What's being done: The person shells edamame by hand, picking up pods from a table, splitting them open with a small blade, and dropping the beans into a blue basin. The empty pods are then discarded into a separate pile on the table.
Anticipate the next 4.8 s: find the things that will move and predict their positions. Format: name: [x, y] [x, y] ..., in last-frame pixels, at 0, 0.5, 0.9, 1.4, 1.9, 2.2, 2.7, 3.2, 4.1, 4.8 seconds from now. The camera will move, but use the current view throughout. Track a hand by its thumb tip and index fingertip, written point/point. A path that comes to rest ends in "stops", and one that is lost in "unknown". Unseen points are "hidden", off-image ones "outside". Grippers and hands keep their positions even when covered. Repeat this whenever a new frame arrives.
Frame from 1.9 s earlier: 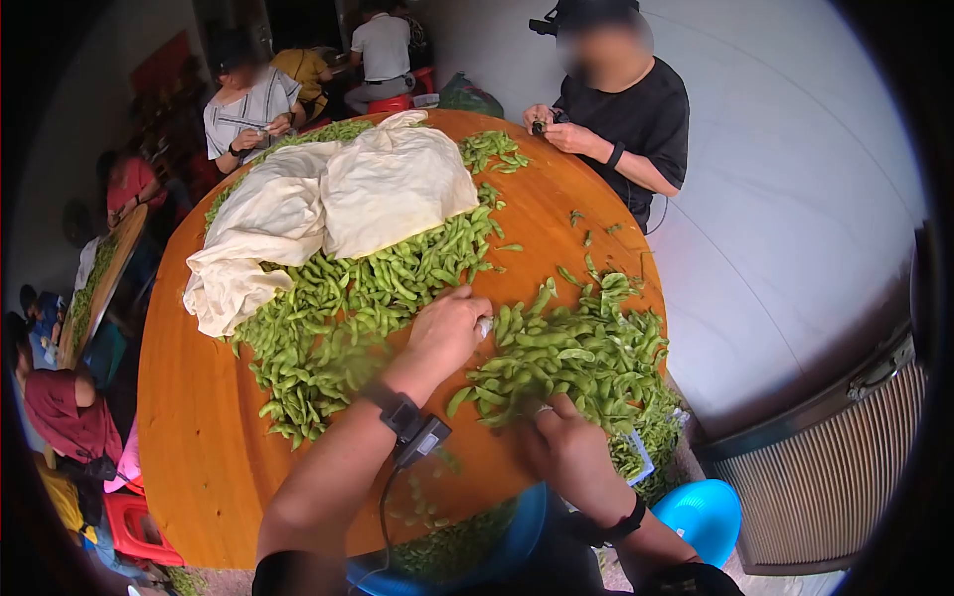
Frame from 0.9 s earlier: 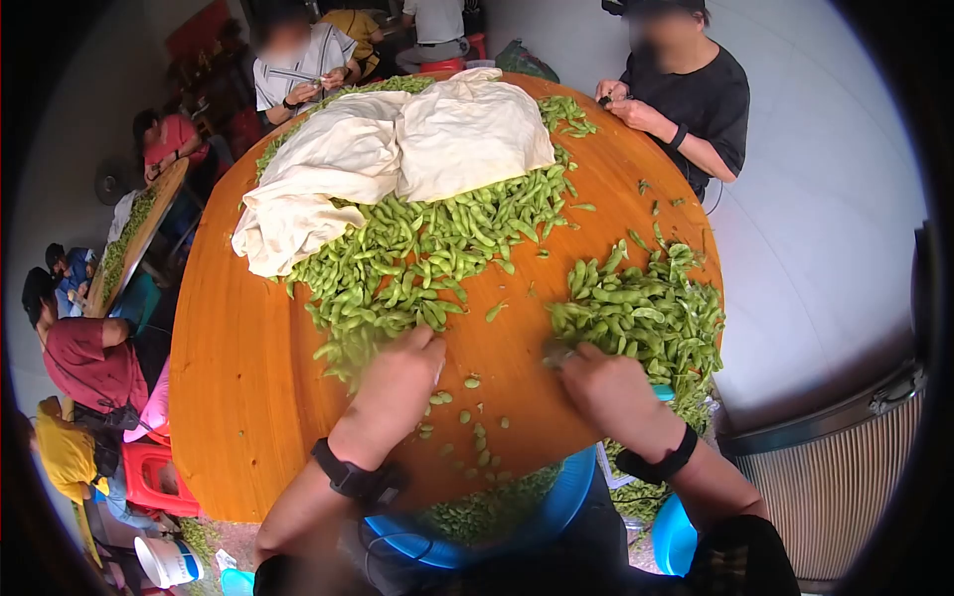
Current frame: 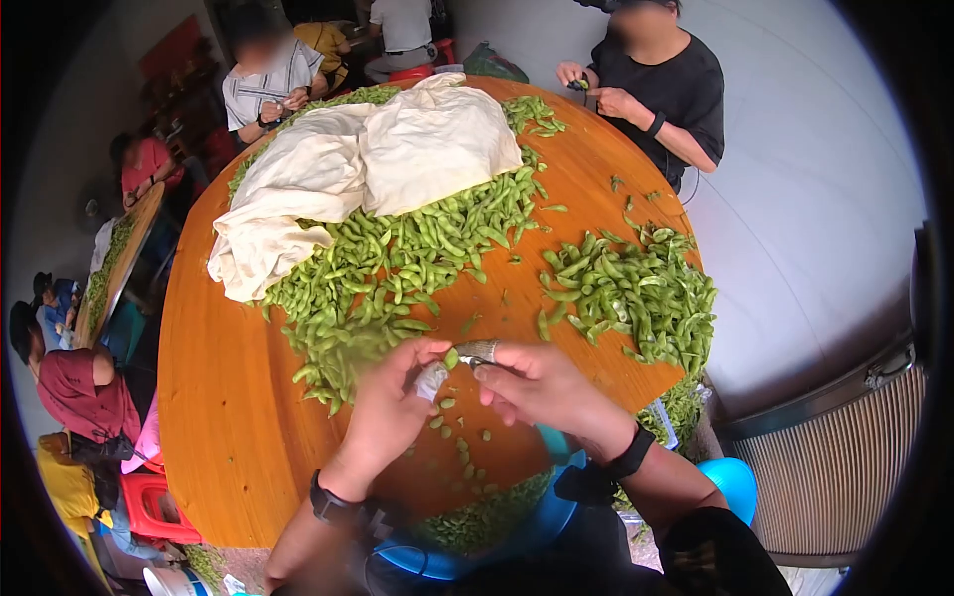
small dark-handled blade: [477, 362] [479, 388] [476, 401] [476, 392] [483, 407] [534, 401] [513, 363] [492, 387] [493, 397] [489, 397]
green edamame pod: [450, 359] [457, 386] [458, 393] [459, 388] [457, 396] [508, 401] hidden hidden hidden hidden
green edamame pod: hidden hidden hidden hidden hidden hidden [436, 326] [475, 378] [474, 392] [473, 395]
left hand: [438, 379]/[450, 354] [444, 403]/[462, 359] [442, 409]/[460, 363] [444, 405]/[458, 363] [452, 410]/[452, 388] [425, 388]/[435, 372] [422, 337]/[417, 324] [455, 398]/[464, 367] [462, 416]/[477, 372] [456, 419]/[479, 376]
right hand: [479, 373]/[466, 377] [474, 397]/[464, 402] [473, 411]/[463, 412] [471, 397]/[463, 404] [479, 416]/[468, 406] [532, 410]/[519, 395] [521, 376]/[506, 368] [493, 397]/[480, 403] [492, 400]/[482, 411] [488, 399]/[481, 413]

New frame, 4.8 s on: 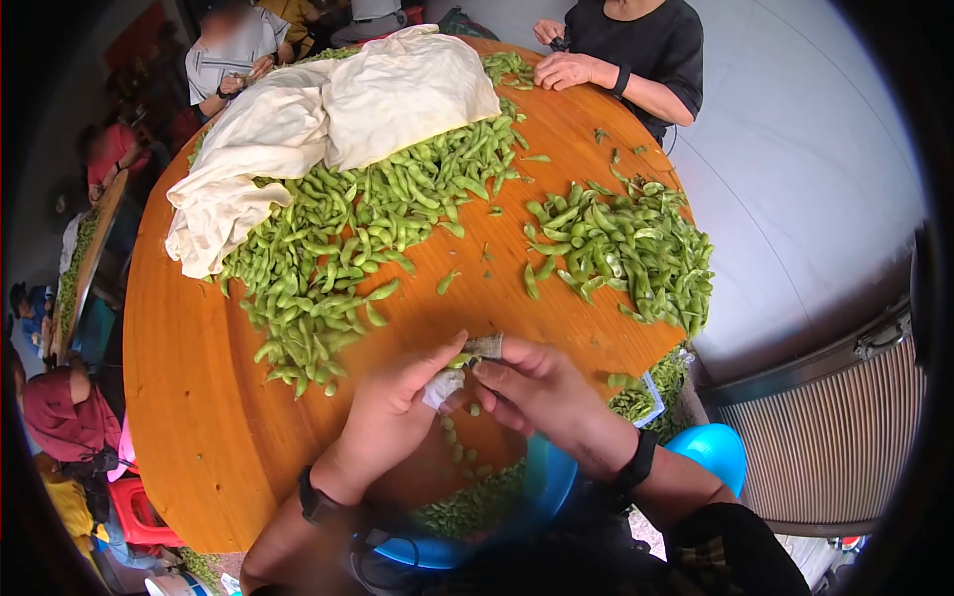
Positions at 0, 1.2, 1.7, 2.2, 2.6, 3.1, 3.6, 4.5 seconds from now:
small dark-handled blade: [480, 362] [488, 350] [482, 353] [467, 369] [500, 390] [556, 345] [571, 342] [471, 388]
green edamame pod: [461, 361] [459, 362] [454, 362] [439, 371] [459, 383] [519, 362] hidden hidden
left hand: [442, 391]/[466, 337] [433, 376]/[445, 354] [450, 387]/[454, 365] [422, 384]/[442, 375] [435, 390]/[447, 359] [431, 416]/[446, 399] [365, 335]/[378, 314] [427, 402]/[448, 362]
right hand: [479, 364]/[472, 381] [485, 360]/[467, 357] [480, 363]/[462, 356] [464, 383]/[450, 379] [474, 393]/[472, 377] [530, 349]/[534, 349] [568, 356]/[555, 332] [467, 399]/[455, 403]

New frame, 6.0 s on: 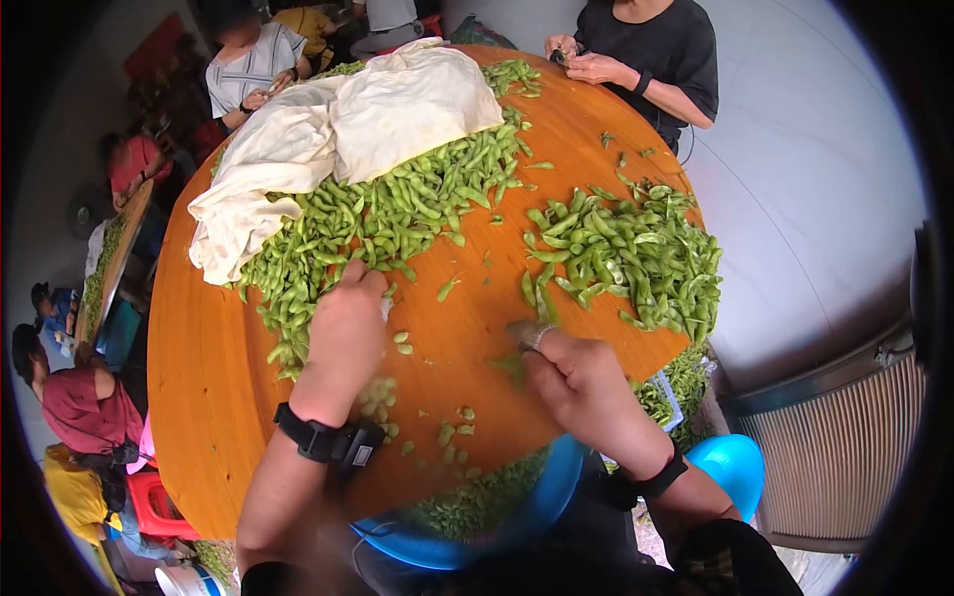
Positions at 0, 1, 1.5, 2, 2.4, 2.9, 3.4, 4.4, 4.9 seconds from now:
small dark-handled blade: [534, 353] [491, 398] [488, 391] [491, 403] [515, 380] [594, 326] [600, 329] [544, 357] [464, 371]
green edamame pod: hidden [463, 373] [467, 378] [457, 386] [486, 366] hidden hidden hidden hidden
green edamame pod: hidden hidden hidden hidden hidden hidden hidden [402, 352] [447, 359]
left hand: [375, 304]/[380, 291] [451, 390]/[469, 354] [442, 395]/[465, 355] [454, 407]/[462, 371] [436, 408]/[459, 372] [329, 405]/[333, 385] [331, 389]/[326, 381] [380, 369]/[393, 349] [435, 387]/[455, 345]
right hand: [535, 362]/[519, 335] [483, 380]/[462, 379] [484, 400]/[471, 392] [483, 410]/[472, 406] [509, 386]/[497, 366] [588, 335]/[579, 337] [592, 333]/[585, 339] [552, 373]/[527, 351] [467, 381]/[456, 388]

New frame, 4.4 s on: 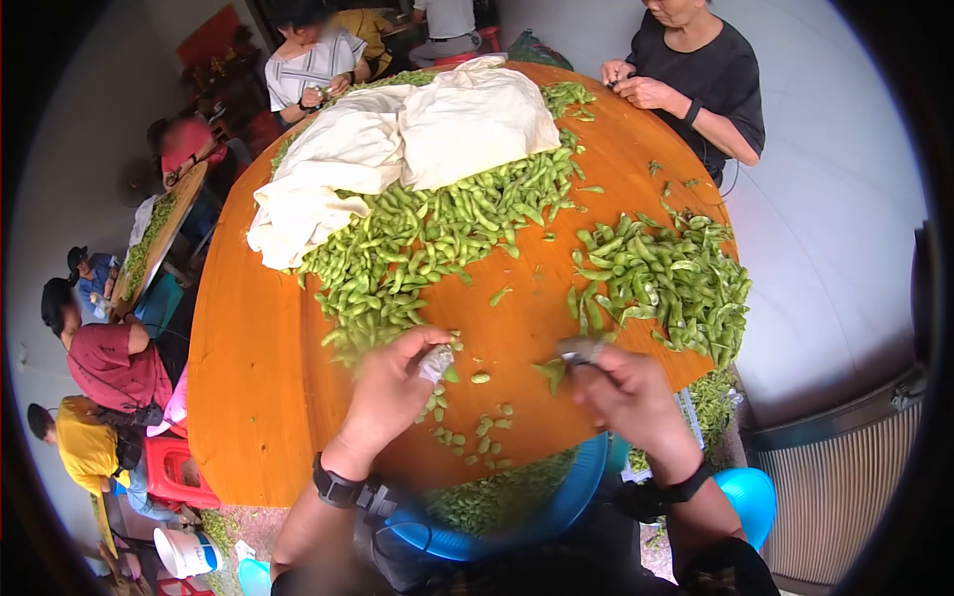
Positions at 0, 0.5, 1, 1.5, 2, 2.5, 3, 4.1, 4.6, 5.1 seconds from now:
small dark-handled blade: [578, 362] [506, 367] [501, 374] [504, 377] [508, 379] [538, 350] [523, 393] [521, 414] [507, 401] [520, 411]
green edamame pod: [452, 346] [492, 355] [483, 363] [487, 363] [486, 368] [520, 342] hidden hidden hidden hidden
left hand: [430, 358]/[444, 342] [477, 380]/[500, 343] [472, 381]/[484, 351] [479, 381]/[488, 357] [480, 385]/[485, 365] [467, 382]/[471, 355] [485, 402]/[499, 376] [482, 385]/[493, 379] [472, 409]/[479, 376] [487, 413]/[491, 386]
right hand: [583, 377]/[563, 355] [508, 377]/[496, 382] [498, 383]/[484, 377] [503, 383]/[488, 385] [500, 386]/[486, 384] [533, 364]/[524, 360] [525, 402]/[511, 398] [510, 393]/[500, 398] [501, 400]/[488, 404] [515, 417]/[505, 414]

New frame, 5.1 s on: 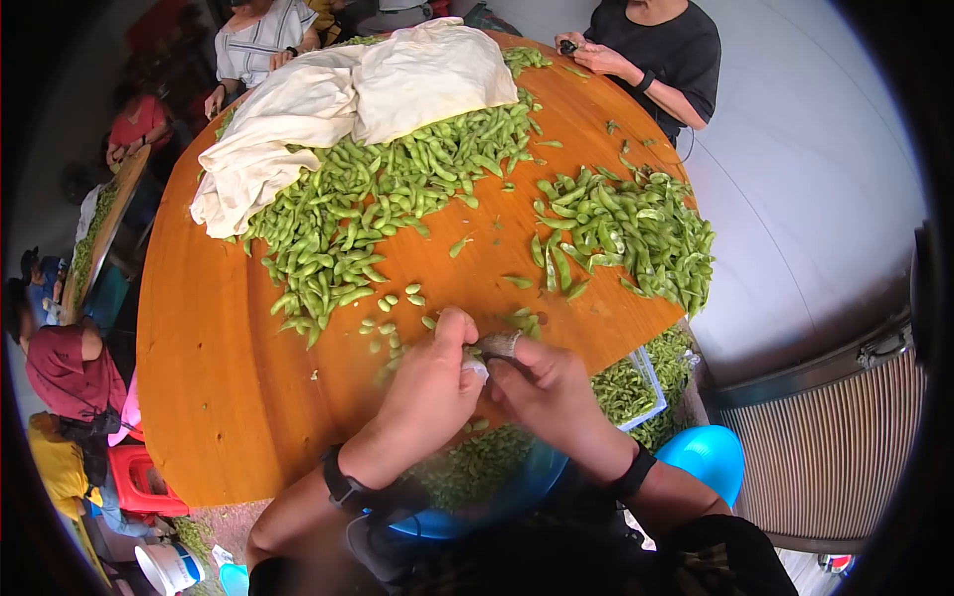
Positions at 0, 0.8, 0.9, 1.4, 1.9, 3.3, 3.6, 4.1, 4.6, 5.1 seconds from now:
small dark-handled blade: [498, 361] [557, 314] [526, 322] [491, 342] [482, 341] [477, 342] [612, 272] [595, 279] hidden hidden
green edamame pod: [473, 352] [532, 328] hidden hidden hidden hidden hidden hidden hidden hidden
green edamame pod: hidden hidden [404, 298] [473, 331] [464, 330] [448, 337] hidden hidden hidden hidden
bunch of shelled beans: hidden [430, 366] [430, 366] [430, 366] [430, 366] [430, 366] [430, 366] [430, 366] [446, 396] hidden
left hand: [461, 367]/[464, 335] [349, 299]/[351, 283] [382, 318]/[389, 300] [458, 358]/[478, 308] [444, 359]/[463, 311] [431, 356]/[445, 317] [398, 338]/[435, 314] [365, 352]/[378, 339] [431, 337]/[444, 300] [492, 472]/[505, 459]
right hand: [493, 368]/[482, 366] [559, 321]/[542, 307] [530, 336]/[508, 322] [491, 355]/[484, 365] [478, 349]/[465, 341] [468, 353]/[454, 336] [591, 280]/[589, 266] [597, 284]/[599, 274] [613, 291]/[610, 279] [571, 305]/[563, 291]

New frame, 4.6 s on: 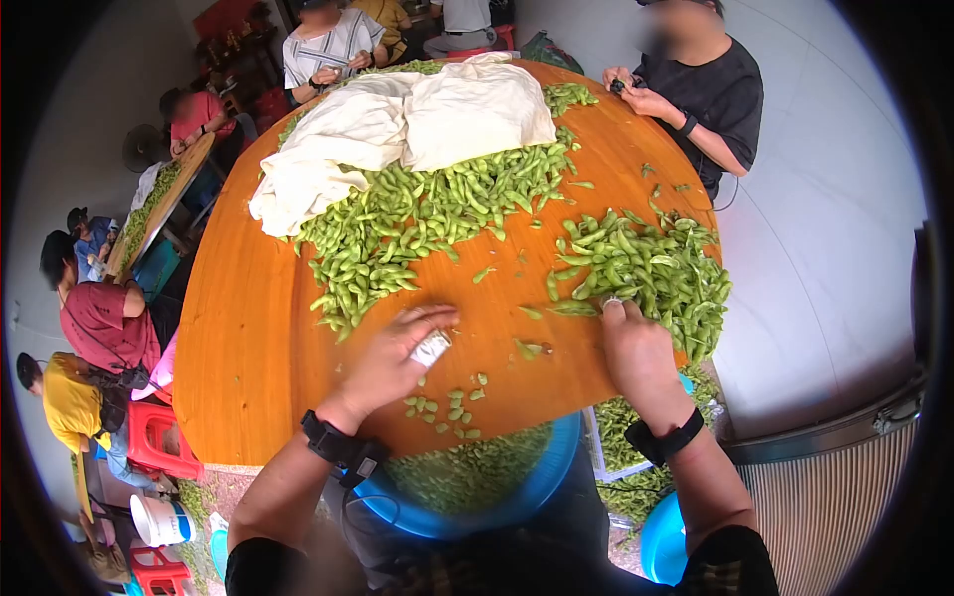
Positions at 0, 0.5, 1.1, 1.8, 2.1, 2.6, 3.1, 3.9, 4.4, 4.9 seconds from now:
small dark-handled blade: hidden hidden [590, 332] [492, 348] [488, 351] [480, 349] [491, 367] [474, 339] stops
green edamame pod: hidden hidden hidden [470, 337] [470, 337] [465, 340] [461, 335] [454, 335] [454, 334] [450, 343]
left hand: [442, 349]/[458, 318] [473, 476]/[485, 466] [395, 289]/[403, 281] [451, 353]/[475, 329] [453, 359]/[476, 323] [447, 356]/[468, 326] [443, 346]/[463, 324] [433, 332]/[448, 328] [450, 341]/[452, 328] [441, 346]/[456, 326]
right hand: [617, 329]/[615, 318] [571, 338]/[565, 324] [595, 346]/[583, 319] [488, 357]/[478, 361] [482, 358]/[474, 362] [477, 352]/[470, 360] [477, 339]/[466, 345] [468, 344]/[459, 348] [461, 344]/[453, 338] [459, 348]/[463, 348]

